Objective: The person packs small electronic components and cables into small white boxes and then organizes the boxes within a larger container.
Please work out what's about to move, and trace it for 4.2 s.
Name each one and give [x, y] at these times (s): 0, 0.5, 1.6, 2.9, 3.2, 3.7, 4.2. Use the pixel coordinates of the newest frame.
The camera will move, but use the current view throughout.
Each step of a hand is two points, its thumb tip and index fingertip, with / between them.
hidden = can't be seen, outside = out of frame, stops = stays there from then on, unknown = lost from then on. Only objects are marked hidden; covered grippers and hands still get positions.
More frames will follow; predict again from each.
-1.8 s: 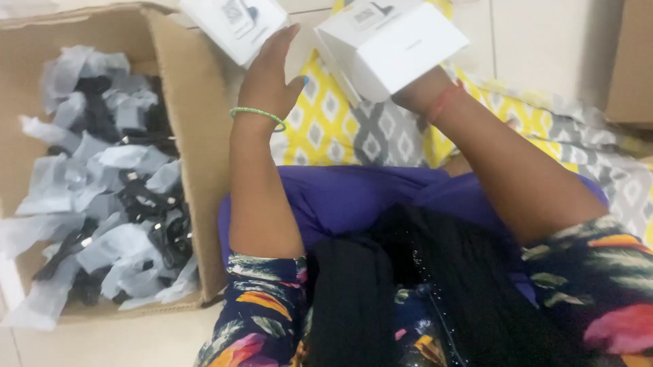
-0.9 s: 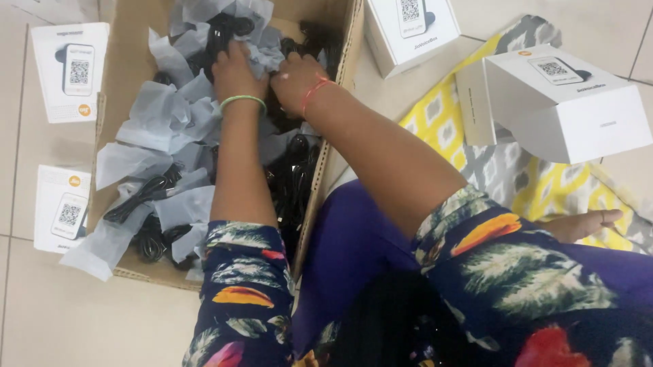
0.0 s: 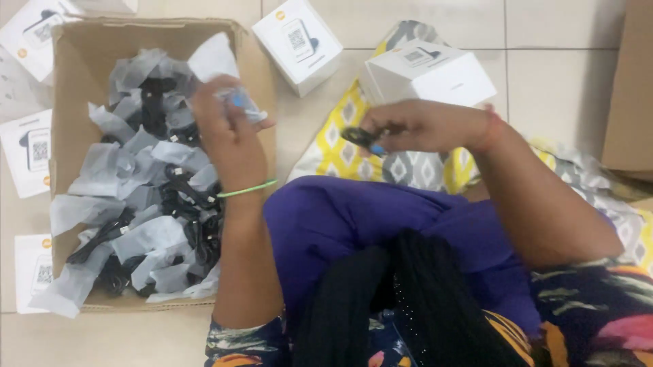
white JioVoiceBox box: [426, 77] [386, 77] [417, 57] [426, 58] [419, 55] [418, 54] [423, 56]
adapter in translucent bag: [225, 80] [322, 62] [356, 21] hidden hidden hidden hidden
left hand: [236, 98]/[237, 81] [366, 124]/[332, 69] [400, 74]/[383, 25] [401, 73]/[386, 25] [405, 72]/[385, 25] [401, 64]/[382, 21] [403, 65]/[383, 21]
right hand: [375, 151]/[361, 148] [410, 104]/[405, 97] [415, 75]/[408, 56] [413, 77]/[411, 66] [395, 62]/[403, 43] [405, 59]/[401, 46] [413, 71]/[406, 52]

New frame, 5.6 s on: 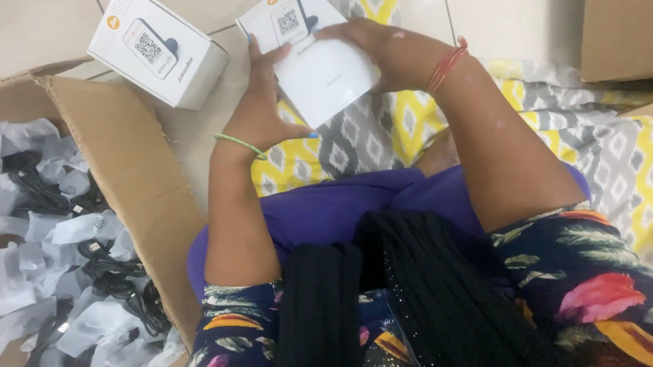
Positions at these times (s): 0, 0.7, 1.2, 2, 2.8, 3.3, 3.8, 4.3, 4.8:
white JioVoiceBox box: [304, 56] [303, 43] outside hidden hidden hidden hidden hidden hidden
white JioVoiceBox box: hidden hidden hidden outside outside outside outside [273, 122] [269, 109]
left hand: [315, 131]/[287, 43] [305, 76]/[259, 54] [622, 154]/outside [148, 223]/[71, 218] [143, 355]/[74, 366] outside outside [278, 167]/[265, 107] [239, 135]/[230, 114]
right hand: [366, 96]/[320, 27] [332, 62]/[336, 16] [640, 191]/[640, 199] [358, 156]/[355, 116] outside outside [211, 314]/[157, 280] [309, 88]/[306, 75] [306, 86]/[302, 82]

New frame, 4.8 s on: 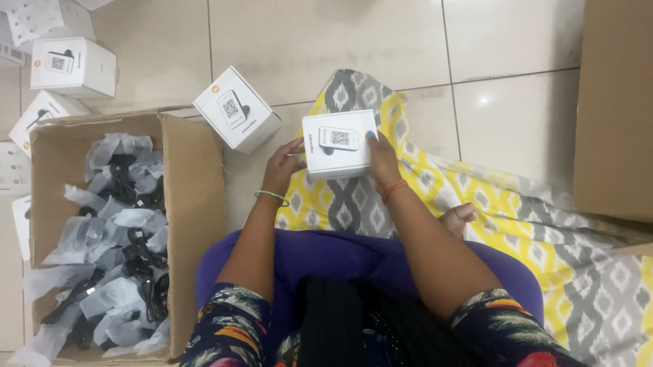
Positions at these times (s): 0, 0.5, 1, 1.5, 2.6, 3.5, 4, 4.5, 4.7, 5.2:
white JioVoiceBox box: [340, 144] [340, 141] [324, 149] [311, 141] [322, 123] [321, 123] [325, 118] [335, 129] [306, 141] [306, 141]
left hand: [302, 158]/[299, 139] [299, 142]/[302, 135] [308, 144]/[300, 125] [290, 132]/[289, 115] [323, 155]/[289, 105] [301, 114]/[299, 113] [316, 125]/[316, 103] [252, 143]/[249, 112] [156, 146]/[160, 134] [161, 165]/[149, 155]
right hand: [370, 136]/[367, 131] [374, 126]/[374, 118] [330, 155]/[333, 122] [334, 177]/[310, 134] [354, 131]/[335, 120] [335, 167]/[329, 152] [352, 130]/[337, 116] [361, 158]/[352, 153] [337, 191]/[336, 190] [143, 150]/[132, 135]

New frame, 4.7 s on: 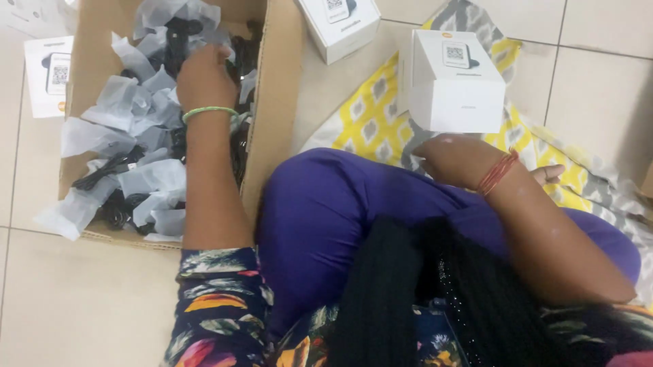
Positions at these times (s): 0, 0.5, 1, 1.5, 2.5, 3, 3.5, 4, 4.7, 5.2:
white JioVoiceBox box: [454, 80] [454, 80] [454, 80] [454, 80] [421, 93] [432, 65] [451, 68] [441, 66] [443, 70] [432, 69]
coiled black cable: hidden hidden [153, 73] [165, 29] [421, 181] [433, 106] [435, 106] [437, 106] hidden hidden
adapter in translucent bag: hidden [184, 60] [190, 12] [255, 52] hidden hidden hidden hidden hidden hidden
left hand: [220, 64]/[226, 51] [212, 89]/[200, 75] [128, 62]/[138, 62] [148, 10]/[162, 9] [383, 129]/[403, 85] [400, 84]/[392, 32] [401, 107]/[408, 34] [402, 84]/[396, 29] [409, 82]/[401, 26] [410, 80]/[392, 28]
right hand: [430, 157]/[425, 154] [203, 67]/[191, 45] [214, 30]/[186, 8] [263, 75]/[266, 46] [445, 181]/[440, 177] [459, 114]/[452, 107] [455, 103]/[455, 94] [458, 113]/[460, 103] [423, 95]/[423, 81] [419, 82]/[418, 75]

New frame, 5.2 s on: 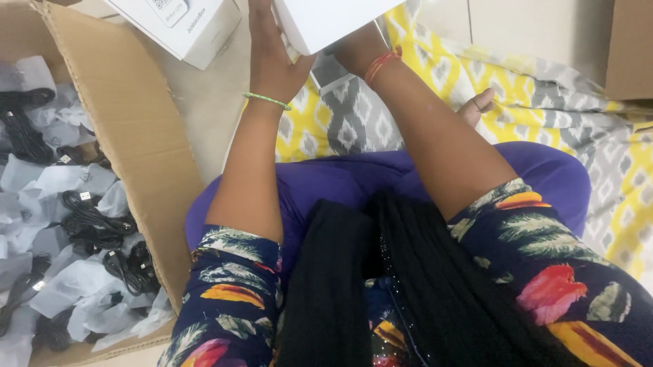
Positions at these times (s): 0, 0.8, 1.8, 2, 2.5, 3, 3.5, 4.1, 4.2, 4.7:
white JioVoiceBox box: [332, 24] [336, 34] [344, 41] [336, 46] [335, 43] [340, 40] [337, 37] [338, 33] [339, 33] [345, 41]
left hand: [314, 44]/outside [318, 54]/outside [321, 91]/[306, 10] [316, 110]/[295, 6] [322, 88]/[292, 1] [320, 77]/outside [316, 90]/[301, 14] [315, 90]/[301, 14] [315, 92]/[299, 17] [331, 88]/[308, 21]
right hand: [330, 42]/[325, 35] [365, 44]/[347, 37] [368, 39]/outside [361, 51]/outside [372, 54]/[358, 8] [367, 57]/[367, 3] [369, 89]/[355, 2] [377, 78]/outside [376, 82]/outside [391, 88]/outside

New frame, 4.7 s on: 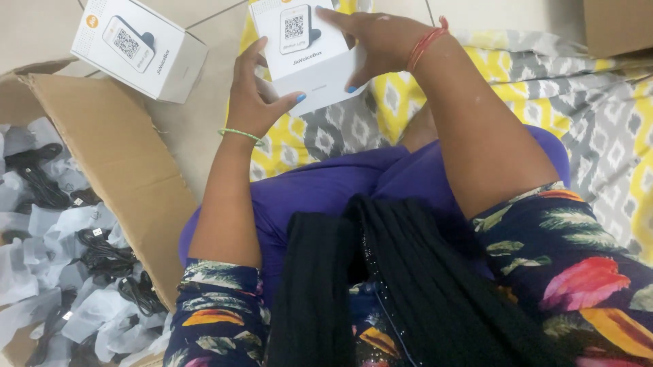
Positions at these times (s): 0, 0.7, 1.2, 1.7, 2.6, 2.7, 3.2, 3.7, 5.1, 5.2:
white JioVoiceBox box: [304, 53] [312, 55] [307, 63] [306, 60] [305, 55] [307, 56] [296, 57] outside outside hidden
left hand: [300, 100]/[264, 41] [277, 104]/[260, 35] [282, 85]/[271, 36] [281, 78]/[264, 34] [285, 89]/[283, 48] [289, 93]/[288, 48] [293, 103]/[280, 49] [548, 56]/outside [538, 78]/[569, 42] [366, 120]/[369, 84]
right hand: [358, 91]/[320, 8] [366, 68]/[323, 16] [347, 59]/[318, 8] [354, 65]/[326, 9] [341, 59]/[319, 15] [346, 63]/[318, 19] [334, 86]/[307, 29] [646, 75]/outside [598, 149]/[602, 143] [590, 118]/[594, 113]

